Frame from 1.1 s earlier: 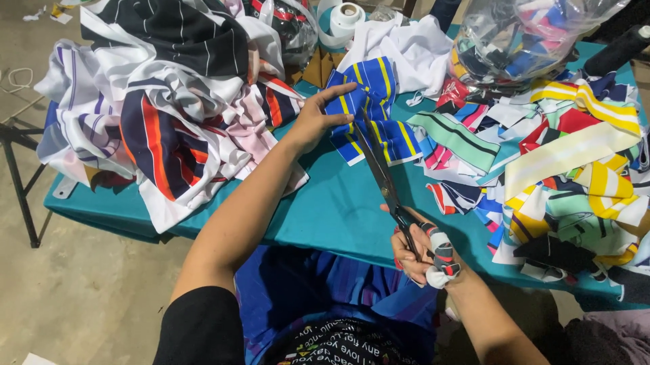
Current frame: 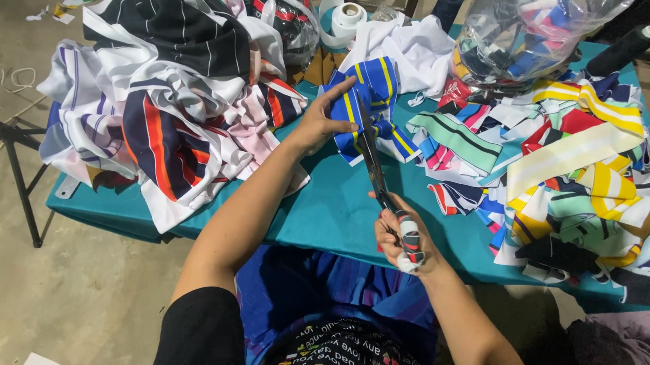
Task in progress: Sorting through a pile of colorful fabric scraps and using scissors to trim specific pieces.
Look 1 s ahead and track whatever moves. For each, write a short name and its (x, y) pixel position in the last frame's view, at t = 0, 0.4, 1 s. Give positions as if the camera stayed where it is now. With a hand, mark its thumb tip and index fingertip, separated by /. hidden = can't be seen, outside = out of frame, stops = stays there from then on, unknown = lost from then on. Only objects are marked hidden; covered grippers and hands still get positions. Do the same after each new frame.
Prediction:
right hand: (383, 211)/(370, 195) (372, 205)/(365, 193) (365, 211)/(363, 195)

